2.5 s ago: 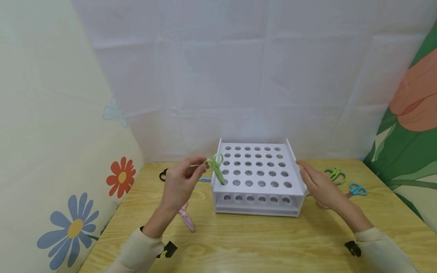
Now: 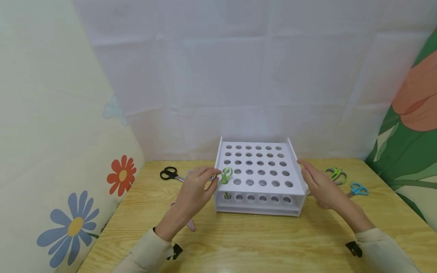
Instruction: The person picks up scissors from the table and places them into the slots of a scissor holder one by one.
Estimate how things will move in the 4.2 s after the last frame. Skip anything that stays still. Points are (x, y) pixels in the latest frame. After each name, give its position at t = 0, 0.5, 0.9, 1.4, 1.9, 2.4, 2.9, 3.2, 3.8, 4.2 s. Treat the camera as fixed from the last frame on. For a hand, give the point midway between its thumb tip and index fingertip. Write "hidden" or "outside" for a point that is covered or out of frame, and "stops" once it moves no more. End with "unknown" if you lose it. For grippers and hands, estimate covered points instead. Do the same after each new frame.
pink safety scissors: (191, 224) (191, 224) (191, 224) (191, 224) (191, 224) (191, 224) (185, 209) (187, 209) (189, 207) (193, 206)
left hand: (212, 176) (203, 168) (190, 163) (172, 177) (171, 197) (171, 207) (170, 208) (170, 208) (173, 207) (175, 203)

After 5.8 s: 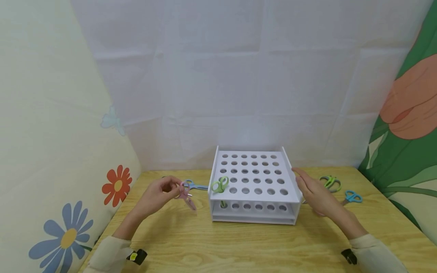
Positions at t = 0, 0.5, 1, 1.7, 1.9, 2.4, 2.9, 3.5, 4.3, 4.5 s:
pink safety scissors: (185, 196) (183, 184) (189, 175) (210, 158) (215, 161) (217, 168) (217, 173) stops
left hand: (176, 188) (172, 179) (180, 169) (204, 150) (208, 153) (211, 159) (211, 170) (212, 174) (200, 168) (192, 169)

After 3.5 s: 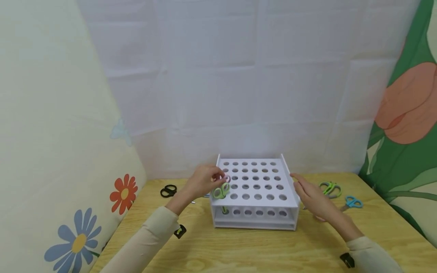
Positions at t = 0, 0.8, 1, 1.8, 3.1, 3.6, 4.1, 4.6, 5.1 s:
left hand: (218, 180) (207, 175) (199, 176) (173, 182) (164, 196) (161, 200) (156, 196) (149, 195) (151, 201)

